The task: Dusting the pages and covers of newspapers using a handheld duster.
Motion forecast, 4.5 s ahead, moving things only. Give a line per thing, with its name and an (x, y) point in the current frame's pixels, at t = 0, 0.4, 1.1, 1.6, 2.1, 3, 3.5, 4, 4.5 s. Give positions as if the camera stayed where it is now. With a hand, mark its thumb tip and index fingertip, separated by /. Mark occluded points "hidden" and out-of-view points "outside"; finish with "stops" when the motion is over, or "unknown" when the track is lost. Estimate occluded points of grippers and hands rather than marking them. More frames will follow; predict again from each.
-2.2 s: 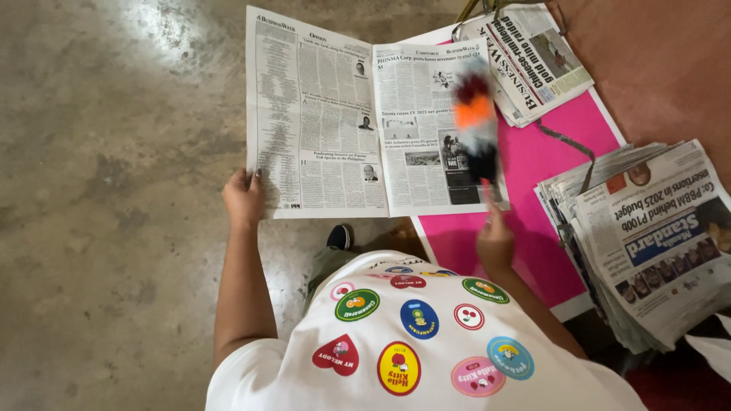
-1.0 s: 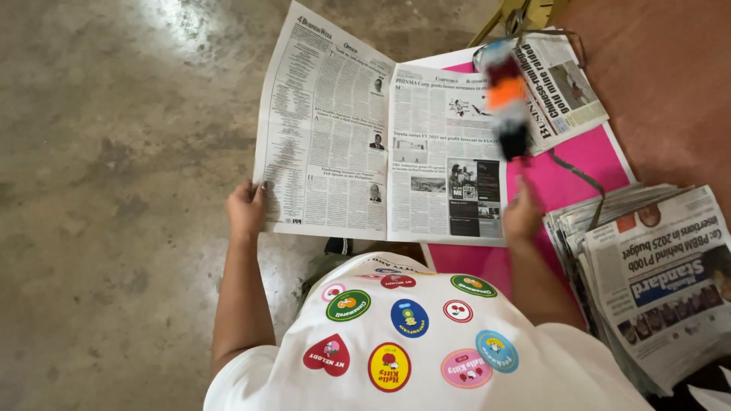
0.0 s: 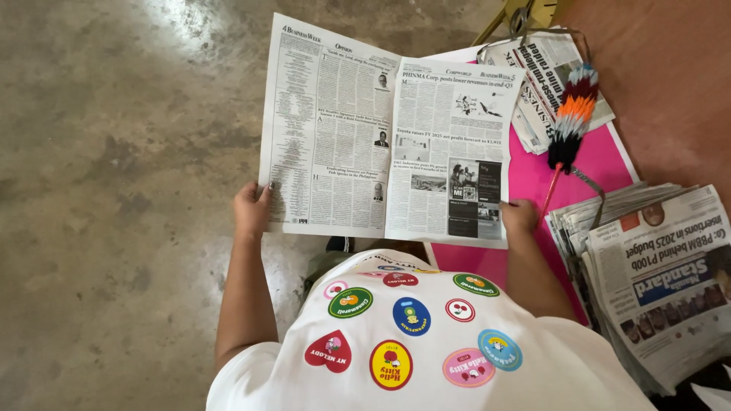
multicolored yarn duster: (570, 128) (570, 128) (570, 128) (570, 128) (570, 128) (570, 128) (571, 128) (569, 126) (476, 157)
BusinessWeek newspaper with hydropower headline: (392, 148) (401, 150) (420, 152) (418, 153) (435, 158) (436, 163) (425, 157) (423, 152) (416, 150)
left hand: (271, 188)/(269, 193) (279, 185)/(279, 186) (301, 183)/(298, 193) (294, 189)/(285, 157) (308, 194)/(321, 172) (317, 188)/(315, 186) (309, 185)/(304, 180) (310, 182)/(295, 167) (299, 183)/(298, 172)
right hand: (504, 205)/(510, 203) (528, 200)/(534, 196) (540, 202)/(547, 197) (531, 155)/(535, 151) (398, 164)/(401, 153) (480, 189)/(488, 172) (533, 207)/(537, 197) (534, 205)/(530, 207) (471, 257)/(480, 239)

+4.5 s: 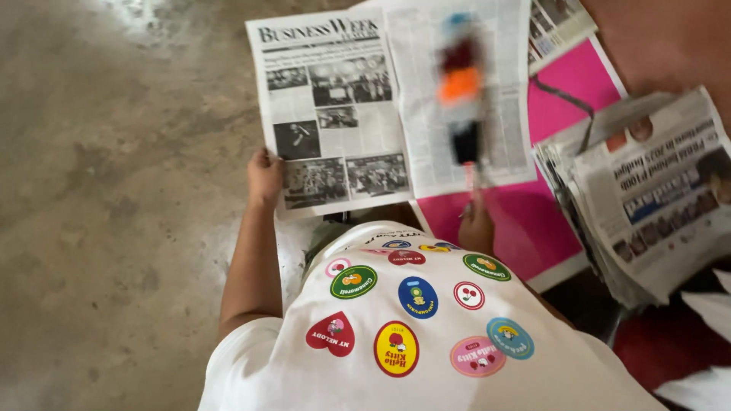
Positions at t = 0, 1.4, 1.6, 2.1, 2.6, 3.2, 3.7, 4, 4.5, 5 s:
multicolored yarn duster: (461, 103) (415, 95) (451, 71) (478, 75) (534, 57) (518, 58) (519, 56) (526, 43) (580, 7) outside
BusinessWeek newspaper with hydropower headline: (397, 105) (389, 106) (387, 103) (384, 112) (382, 112) (384, 112) (375, 120) (377, 126) (402, 114) (471, 102)
left hand: (281, 161)/(278, 150) (270, 168)/(265, 155) (265, 168)/(261, 154) (266, 173)/(257, 158) (268, 174)/(260, 160) (267, 170)/(258, 159) (252, 172)/(245, 159) (255, 176)/(246, 163) (274, 163)/(265, 151) (342, 126)/(340, 115)
right hand: (469, 208)/(476, 189) (463, 184)/(456, 153) (474, 164)/(469, 139) (505, 163)/(496, 140) (522, 130)/(524, 136) (510, 137)/(510, 144) (514, 131)/(516, 132) (494, 118)/(502, 121) (534, 106)/(539, 109) (642, 115)/(646, 108)

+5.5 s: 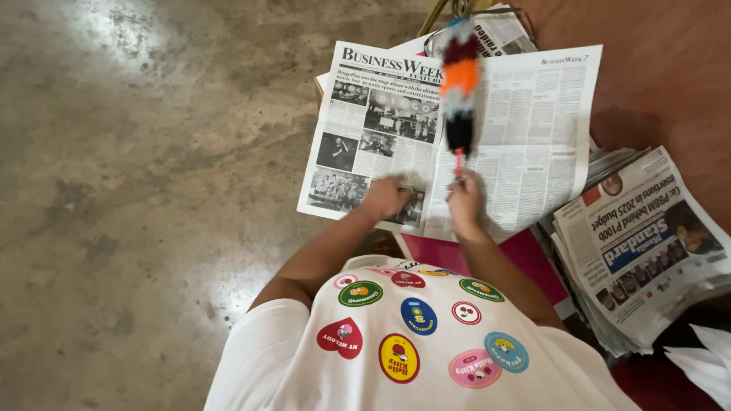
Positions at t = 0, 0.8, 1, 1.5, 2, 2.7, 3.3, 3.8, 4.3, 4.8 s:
multicolored yarn duster: (459, 98) (390, 120) (384, 141) (414, 161) (399, 146) (372, 139) (411, 92) (347, 75) (332, 87) (334, 98)
BusinessWeek newspaper with hydropower headline: (445, 143) (449, 140) (464, 127) (478, 108) (472, 115) (465, 119) (467, 116) (460, 116) (449, 114) (434, 124)
left hand: (402, 190)/(397, 175) (361, 195)/(361, 183) (353, 207)/(352, 202) (361, 213)/(360, 206) (333, 201)/(332, 192) (311, 187)/(312, 175) (340, 129)/(345, 119) (324, 147)/(315, 148) (326, 179)/(323, 171) (340, 189)/(335, 184)
right hand: (457, 183)/(459, 173) (399, 210)/(398, 185) (419, 197)/(425, 173) (441, 195)/(443, 176) (430, 203)/(437, 185) (428, 210)/(435, 189) (429, 219)/(436, 198) (449, 227)/(454, 212) (516, 187)/(513, 190) (443, 177)/(442, 179)

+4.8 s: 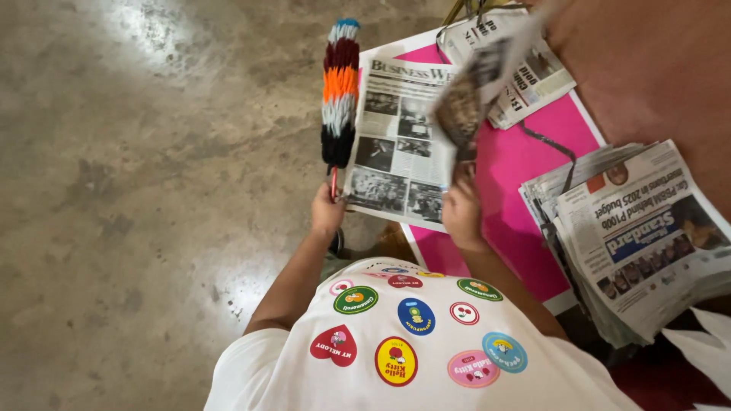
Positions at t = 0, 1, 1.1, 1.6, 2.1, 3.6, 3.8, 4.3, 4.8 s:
multicolored yarn duster: (339, 107) (345, 115) (384, 119) (405, 107) (428, 173) (426, 154) (382, 93) (354, 84) (349, 112)
BusinessWeek newspaper with hydropower headline: (440, 137) (421, 125) (417, 120) (415, 118) (401, 119) (406, 123) stops
left hand: (343, 199)/(337, 194) (332, 197)/(330, 199) (345, 197)/(345, 193) (350, 156)/(349, 152) (350, 187)/(359, 180) (347, 171)/(356, 160) (328, 147)/(335, 131) (303, 145)/(309, 131) (327, 182)/(326, 184)
right hand: (448, 192)/(447, 194) (439, 205)/(426, 192) (440, 204)/(426, 189) (463, 202)/(473, 179) (486, 198)/(482, 184) (449, 197)/(479, 172) (448, 200)/(474, 177) (449, 203)/(473, 178) (421, 212)/(429, 178)

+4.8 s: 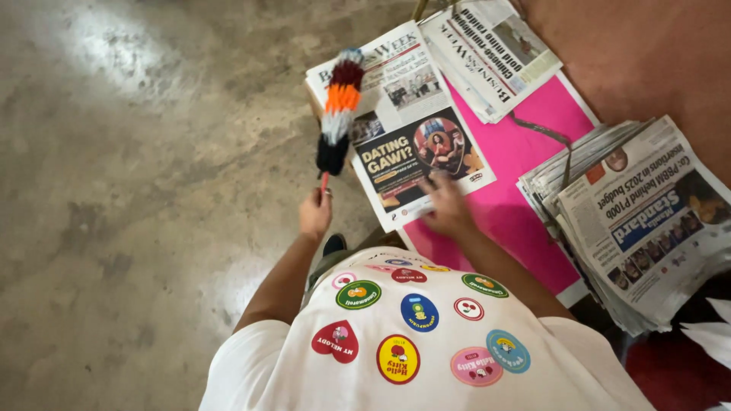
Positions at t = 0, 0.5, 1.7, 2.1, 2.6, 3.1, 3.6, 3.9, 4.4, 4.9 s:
multicolored yarn duster: (339, 119) (316, 130) (278, 140) (313, 132) (372, 142) (360, 140) (363, 140) (359, 136) (321, 148) (306, 142)
BusinessWeek newspaper with hydropower headline: (400, 126) (413, 143) (419, 152) (437, 140) (606, 186) (645, 229) (666, 234) (645, 206) stops
BusinessWeek newspaper with gold mine headline: (491, 57) (491, 57) (491, 57) (491, 57) (491, 57) (491, 57) (491, 57) (491, 57) (491, 57) outside
left hand: (325, 191)/(324, 193) (319, 207)/(317, 208) (299, 214)/(299, 217) (316, 211)/(315, 212) (344, 214)/(347, 212) (337, 217)/(342, 216) (340, 214)/(346, 214) (338, 213)/(343, 213) (315, 221)/(319, 221) (297, 217)/(301, 219)
right hand: (422, 212)/(426, 177) (414, 231)/(409, 207) (398, 220)/(405, 187) (439, 173)/(441, 174) (713, 177)/(716, 175) (567, 169)/(578, 177) (602, 188)/(633, 182) (591, 139)/(608, 125) (509, 118)/(519, 107) (502, 109)/(521, 98)

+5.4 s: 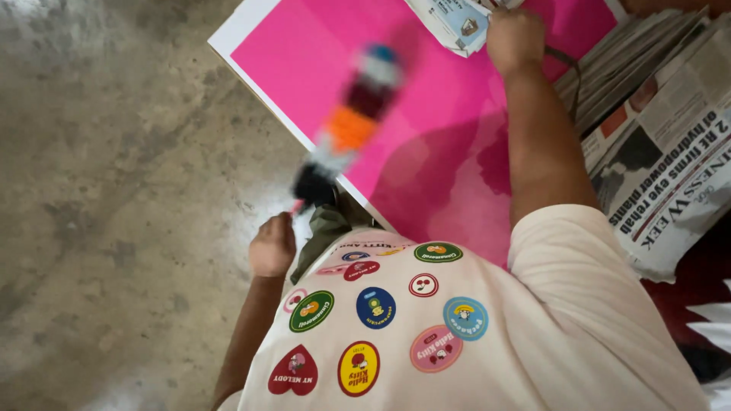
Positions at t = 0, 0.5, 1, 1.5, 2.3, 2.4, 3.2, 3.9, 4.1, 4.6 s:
multicolored yarn duster: (342, 139) (216, 60) (226, 114) (230, 116) (261, 103) (265, 101) (305, 64) (183, 62) (159, 68) (248, 62)
BusinessWeek newspaper with gold mine headline: (463, 17) (455, 43) (388, 102) (390, 92) (392, 86) (388, 79) (368, 72) (291, 105) (271, 113) (327, 115)
BusinessWeek newspaper with flood control headline: hidden hidden hidden hidden hidden hidden (370, 155) (378, 106) (372, 111) outside
left hand: (285, 223)/(284, 215) (230, 155)/(228, 159) (259, 201)/(261, 194) (262, 202)/(266, 195) (279, 191)/(284, 183) (281, 191)/(286, 184) (354, 175)/(316, 165) (275, 157)/(262, 159) (260, 159)/(248, 173) (304, 177)/(293, 183)
right hand: (497, 19)/(502, 25) (495, 37)/(503, 40) (358, 151)/(361, 150) (395, 105)/(398, 107) (389, 97)/(406, 77) (421, 100)/(453, 88) (382, 102)/(392, 92) (366, 172)/(360, 149) (404, 161)/(399, 154) outside

